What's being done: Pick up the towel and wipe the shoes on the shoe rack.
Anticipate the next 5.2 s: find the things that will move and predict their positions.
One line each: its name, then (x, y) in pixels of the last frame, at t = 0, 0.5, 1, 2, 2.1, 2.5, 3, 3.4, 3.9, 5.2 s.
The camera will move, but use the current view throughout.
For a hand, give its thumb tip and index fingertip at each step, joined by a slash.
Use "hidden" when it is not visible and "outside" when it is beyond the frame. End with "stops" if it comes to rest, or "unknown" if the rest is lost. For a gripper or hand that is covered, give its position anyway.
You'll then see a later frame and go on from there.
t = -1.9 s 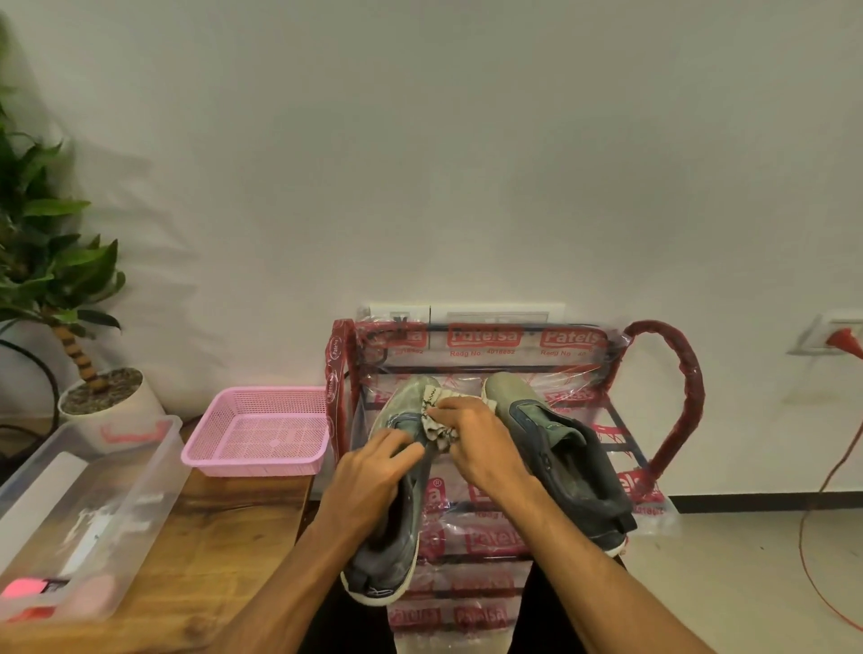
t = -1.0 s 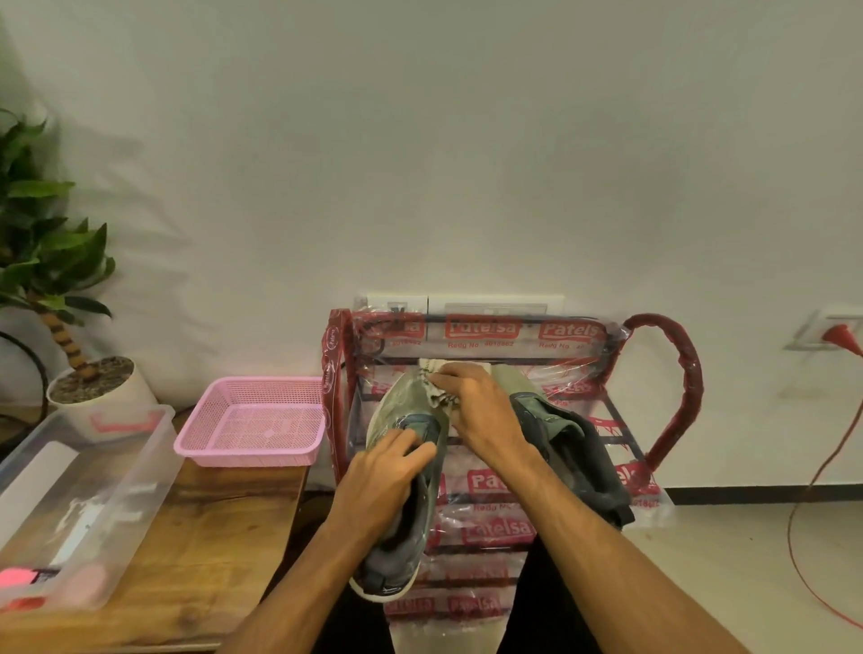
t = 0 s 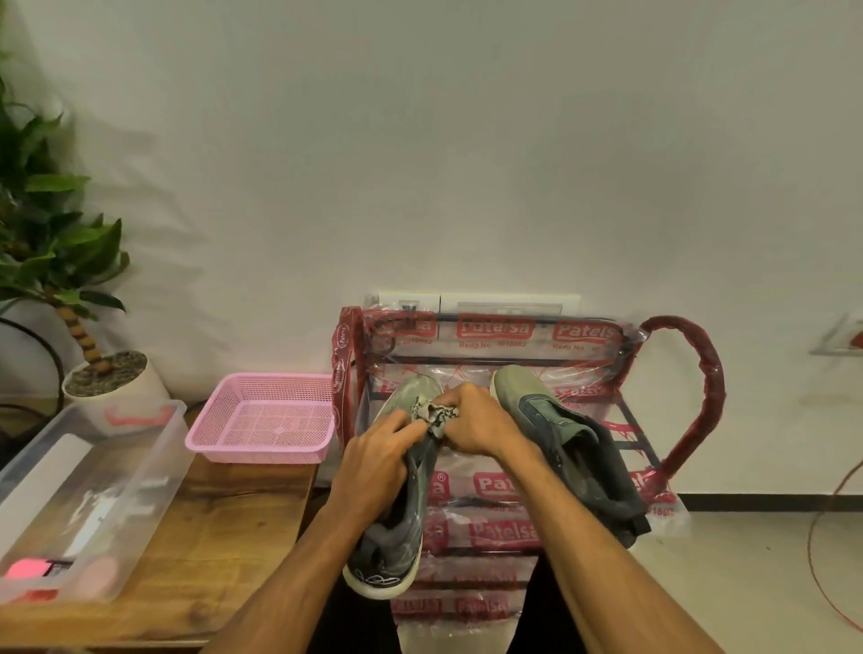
grey-green sneaker with white sole: (403, 488) (425, 473) (437, 485) (428, 482) (430, 484) (434, 486) (437, 485) (425, 486) (427, 479) (420, 490)
cream checked towel: (436, 414) (453, 370) (461, 402) (452, 413) (453, 416) (448, 411) (472, 384) (462, 402) (447, 424) (447, 420)
left hand: (407, 442)/(420, 440) (405, 428)/(415, 426) (435, 442)/(460, 408) (414, 458)/(429, 447) (419, 449)/(433, 446) (419, 459)/(436, 442) (419, 454)/(437, 429) (403, 447)/(401, 418) (406, 459)/(410, 444) (432, 461)/(446, 453)
right hand: (448, 429)/(430, 434) (457, 385)/(442, 371) (472, 422)/(454, 383) (461, 423)/(427, 419) (460, 426)/(429, 417) (469, 412)/(447, 407) (478, 393)/(457, 380) (472, 411)/(455, 408) (464, 430)/(428, 412) (455, 427)/(437, 423)

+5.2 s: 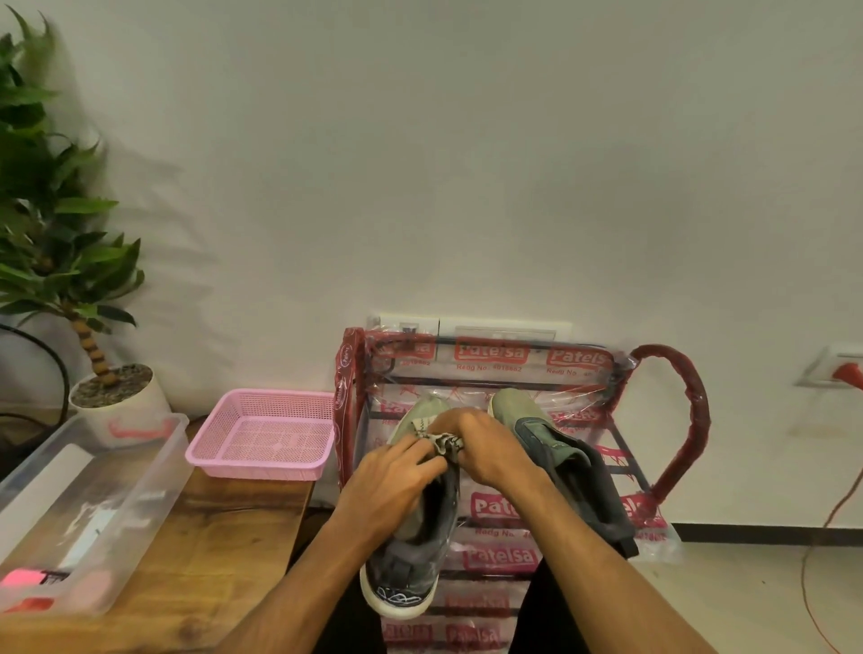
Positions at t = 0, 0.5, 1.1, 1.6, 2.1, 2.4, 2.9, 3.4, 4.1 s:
cream checked towel: (444, 440) (465, 401) (443, 428) (429, 403) (445, 431) (436, 405) (433, 426) (451, 426) (426, 418)
left hand: (428, 479)/(441, 471) (431, 491)/(460, 458) (427, 473)/(449, 459) (427, 485)/(445, 471) (419, 478)/(444, 468) (422, 480)/(447, 467) (424, 478)/(449, 464) stops
right hand: (451, 446)/(434, 442) (487, 414)/(464, 388) (461, 443)/(438, 442) (443, 414)/(421, 393) (474, 430)/(471, 436) (437, 416)/(430, 400) (446, 441)/(429, 413) (472, 426)/(466, 436) (434, 431)/(416, 412)

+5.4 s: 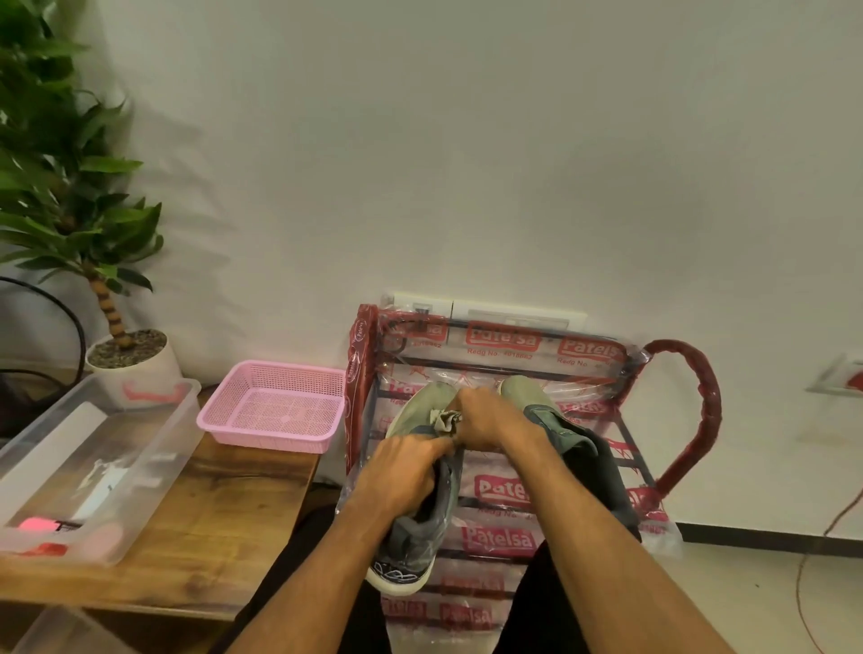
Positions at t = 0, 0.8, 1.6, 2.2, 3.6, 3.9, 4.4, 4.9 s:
grey-green sneaker with white sole: (417, 487) (415, 485) (419, 482) (416, 485) (414, 480) (417, 462) stops
cream checked towel: (445, 421) (428, 393) (441, 390) (441, 399) (444, 402) (458, 398) (446, 396) (433, 397)
left hand: (427, 454)/(455, 442) (424, 451)/(446, 443) (431, 452)/(448, 442) (427, 450)/(445, 434) (403, 464)/(402, 424) (410, 431)/(414, 406) (446, 445)/(455, 409) (437, 445)/(449, 419)
right hand: (462, 431)/(463, 432) (442, 417)/(416, 390) (457, 406)/(447, 382) (457, 428)/(438, 389) (460, 420)/(454, 423) (470, 419)/(464, 424) (471, 417)/(438, 381) (459, 419)/(423, 393)

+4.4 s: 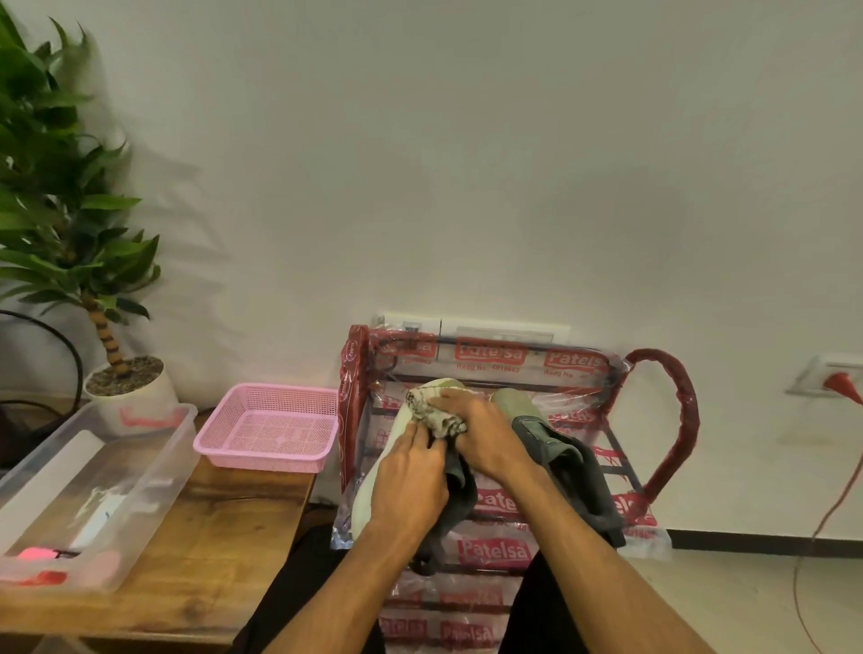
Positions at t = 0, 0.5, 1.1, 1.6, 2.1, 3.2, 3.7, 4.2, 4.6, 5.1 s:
grey-green sneaker with white sole: (415, 475) (410, 476) (412, 478) (412, 481) (409, 480) (402, 465) stops
cream checked towel: (436, 411) (424, 413) (439, 414) (438, 419) (453, 395) (434, 407) (423, 431) (419, 437) (440, 410) (446, 439)
left hand: (437, 458)/(444, 423) (428, 459)/(439, 433) (436, 464)/(450, 423) (429, 497)/(445, 459) (426, 510)/(440, 462) (422, 481)/(436, 437) (420, 467)/(413, 420) (407, 482)/(400, 445) (418, 466)/(416, 421) (420, 465)/(417, 420)
right hand: (460, 431)/(428, 397) (449, 433)/(414, 409) (465, 425)/(436, 396) (460, 433)/(432, 403) (468, 405)/(453, 377) (447, 418)/(425, 401) (440, 450)/(423, 414) (445, 457)/(433, 444) (457, 423)/(452, 401) (474, 444)/(466, 446)

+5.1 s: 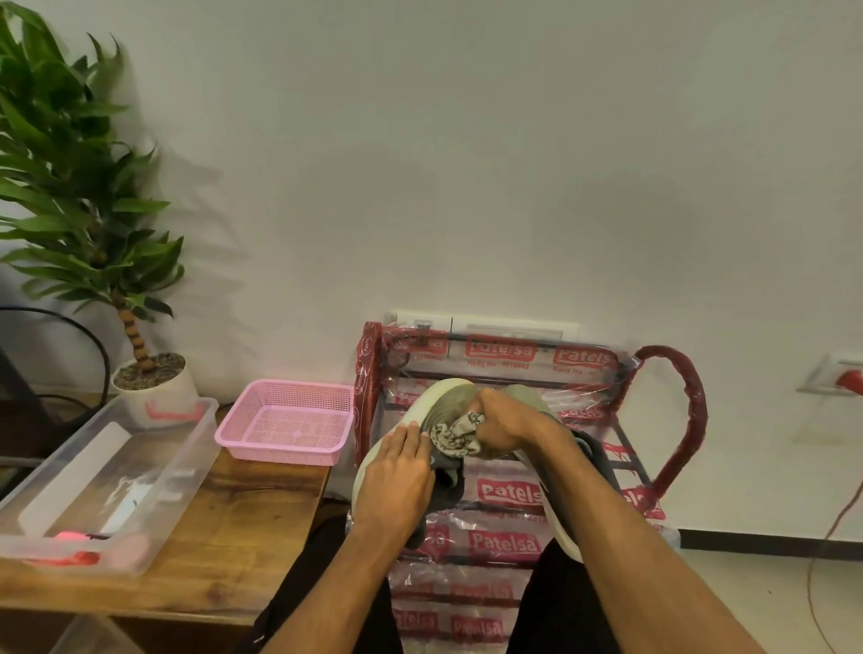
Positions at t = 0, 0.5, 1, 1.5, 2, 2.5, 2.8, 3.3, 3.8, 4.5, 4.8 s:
cream checked towel: (457, 432) (446, 412) (441, 427) (443, 427) (451, 407) (451, 426) (465, 403) (439, 427) (475, 415) (432, 425) (443, 432)
left hand: (433, 457)/(429, 413) (424, 480)/(421, 439) (415, 482)/(417, 448) (413, 486)/(417, 449) (426, 455)/(427, 411) (419, 466)/(421, 429) (427, 454)/(427, 411) (420, 451)/(423, 415) (424, 454)/(427, 411) (421, 450)/(423, 417) (419, 449)/(422, 416)
right hand: (484, 436)/(477, 439) (462, 427)/(447, 417) (455, 439)/(452, 443) (457, 440)/(452, 441) (462, 413)/(459, 403) (472, 423)/(465, 435) (476, 413)/(469, 415) (449, 438)/(446, 443) (500, 424)/(493, 435) (441, 429)/(441, 415) (455, 446)/(449, 445)

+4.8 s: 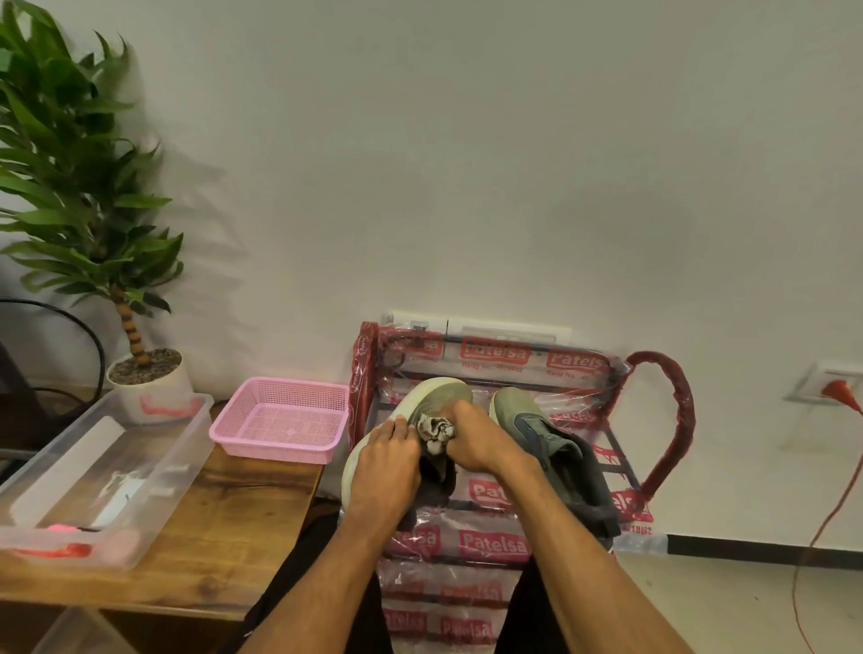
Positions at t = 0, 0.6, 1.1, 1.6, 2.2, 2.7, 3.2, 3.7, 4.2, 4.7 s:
cream checked towel: (436, 432) (445, 385) (419, 414) (425, 415) (436, 389) (463, 418) (435, 405) (459, 381) (439, 406) (439, 411)
right hand: (448, 446)/(442, 444) (468, 406)/(454, 361) (443, 440)/(421, 401) (439, 444)/(418, 423) (441, 412)/(433, 395) (464, 426)/(452, 412) (443, 426)/(433, 402) (458, 394)/(452, 376) (439, 410)/(429, 405) (444, 422)/(433, 407)

